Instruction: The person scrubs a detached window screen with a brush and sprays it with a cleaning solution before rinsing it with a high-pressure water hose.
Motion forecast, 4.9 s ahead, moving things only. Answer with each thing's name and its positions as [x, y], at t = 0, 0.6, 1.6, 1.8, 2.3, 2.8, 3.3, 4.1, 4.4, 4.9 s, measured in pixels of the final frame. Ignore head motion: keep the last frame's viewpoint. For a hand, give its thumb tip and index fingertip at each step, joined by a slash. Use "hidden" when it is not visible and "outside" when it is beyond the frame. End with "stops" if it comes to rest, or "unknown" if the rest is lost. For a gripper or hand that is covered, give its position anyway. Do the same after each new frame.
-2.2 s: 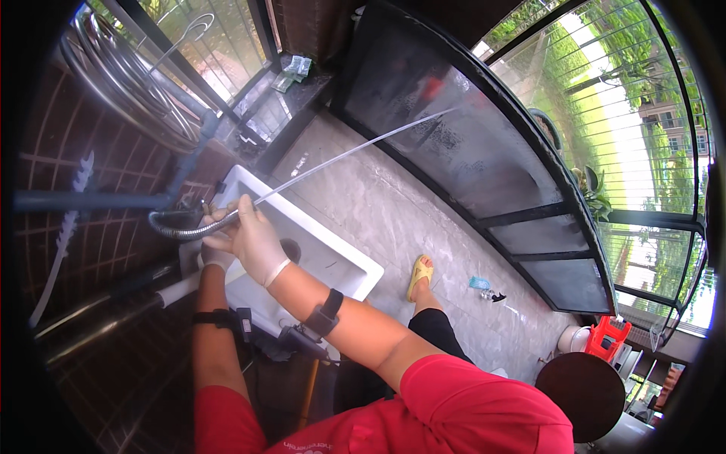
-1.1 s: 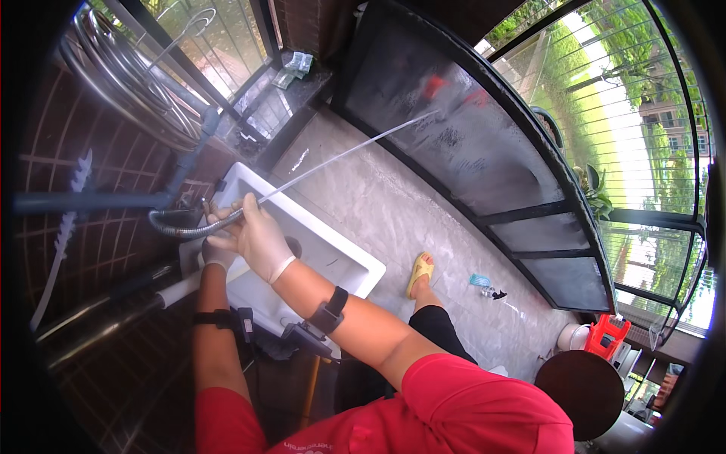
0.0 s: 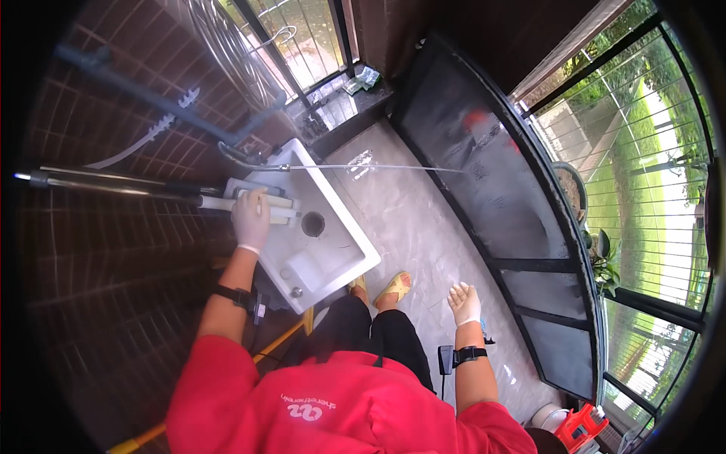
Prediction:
flexible metal faucet hose: [252, 166] [259, 157] [267, 159] [267, 157] [271, 140] [270, 144] [272, 145] [269, 155] [259, 161] [252, 156]
left hand: [265, 196]/[263, 186] [297, 164]/[282, 161] [306, 159]/[288, 156] [305, 159]/[287, 155] [307, 131]/[289, 132] [306, 142]/[288, 141] [308, 138]/[289, 140] [306, 160]/[287, 153] [296, 167]/[278, 162] [289, 159]/[271, 157]
right hand: [470, 281]/[458, 279] [453, 324]/[442, 320] [441, 349]/[434, 345] [437, 345]/[430, 342] [437, 343]/[431, 340] [437, 340]/[432, 338] [436, 339]/[433, 337] [430, 341]/[426, 340] stops

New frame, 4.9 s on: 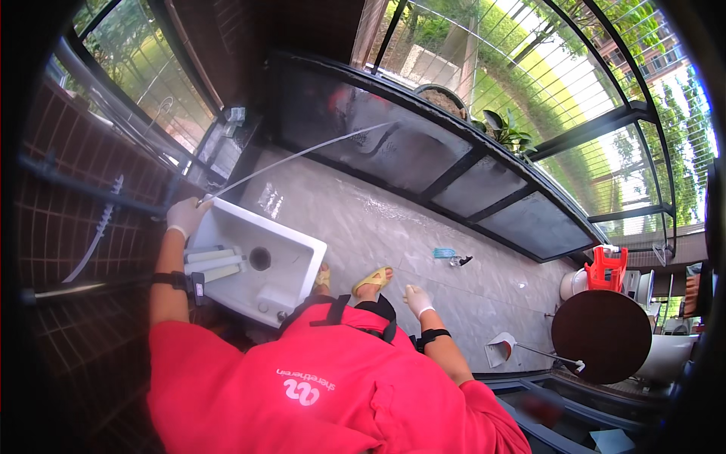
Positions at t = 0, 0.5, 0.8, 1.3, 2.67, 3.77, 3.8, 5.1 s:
left hand: [210, 198]/[196, 207] [207, 214]/[194, 223] [205, 212]/[194, 221] [204, 197]/[194, 210] [210, 185]/[197, 198] [209, 188]/[197, 202] [210, 190]/[198, 204] [209, 219]/[196, 225]

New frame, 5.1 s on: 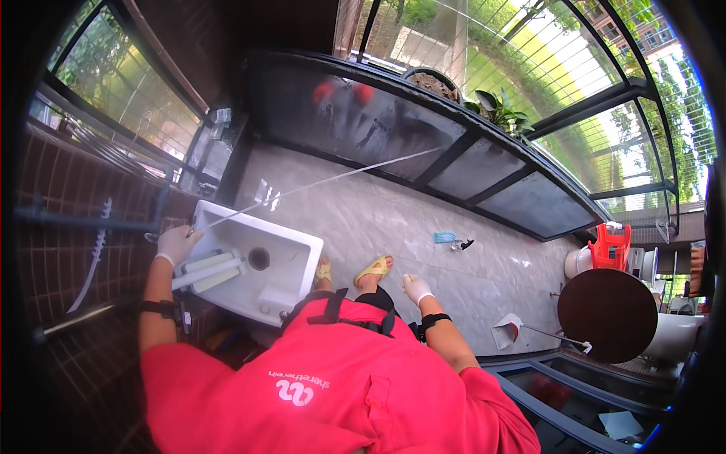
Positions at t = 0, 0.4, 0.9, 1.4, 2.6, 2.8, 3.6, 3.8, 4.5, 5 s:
left hand: [201, 229]/[188, 236] [190, 219]/[182, 229] [191, 229]/[182, 236] [197, 235]/[186, 240] [189, 243]/[182, 246] [189, 243]/[182, 246] [194, 247]/[183, 248] [195, 248]/[184, 249] [197, 242]/[186, 246] [191, 232]/[183, 237]

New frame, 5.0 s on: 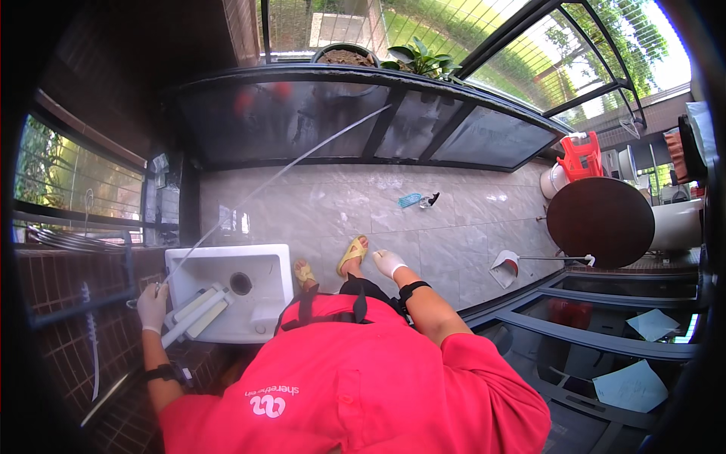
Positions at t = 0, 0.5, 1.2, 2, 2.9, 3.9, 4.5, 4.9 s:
left hand: [164, 284]/[159, 292] [164, 288]/[158, 296] [171, 293]/[164, 300] [172, 295]/[165, 301] [175, 286]/[167, 294] stops

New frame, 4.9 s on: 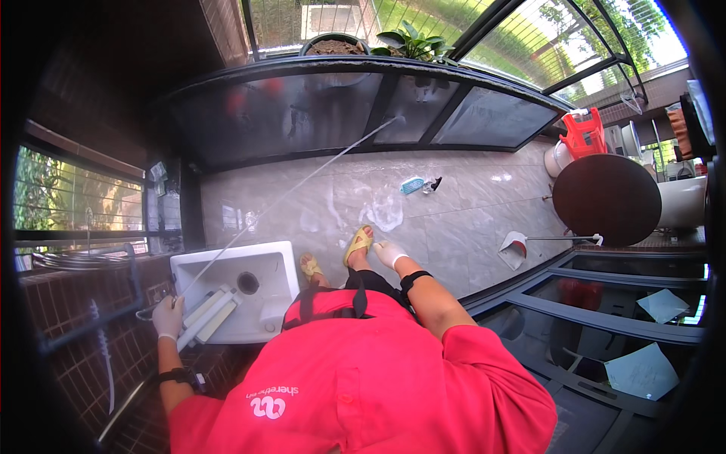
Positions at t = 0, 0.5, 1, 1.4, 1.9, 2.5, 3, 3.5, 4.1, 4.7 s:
left hand: [181, 295]/[174, 303] [181, 287]/[175, 297] [176, 288]/[171, 298] [178, 287]/[173, 296] [183, 281]/[176, 292] [184, 290]/[176, 299] [175, 285]/[170, 296] [181, 281]/[174, 291] [173, 275]/[168, 287] [185, 279]/[178, 290]

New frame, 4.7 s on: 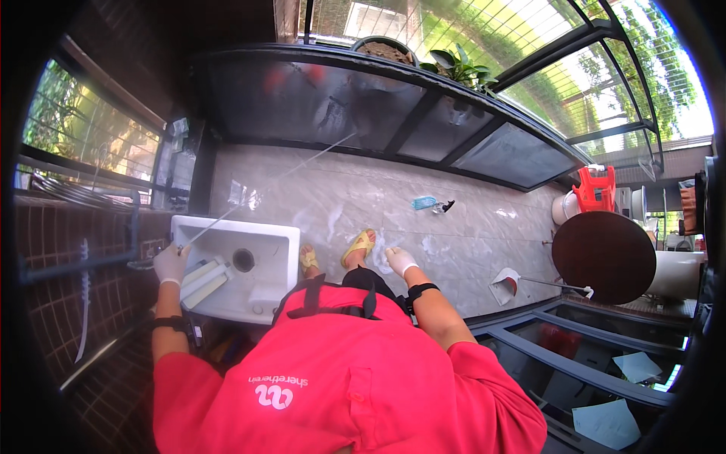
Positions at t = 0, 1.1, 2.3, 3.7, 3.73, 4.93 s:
left hand: [187, 242]/[176, 251] [180, 243]/[170, 250] [185, 225]/[175, 236] [189, 228]/[180, 238] stops
right hand: [387, 245]/[389, 251] [382, 235]/[383, 240] [393, 236]/[395, 241] [381, 216]/[387, 222] [381, 215]/[386, 222] [385, 223]/[388, 227]

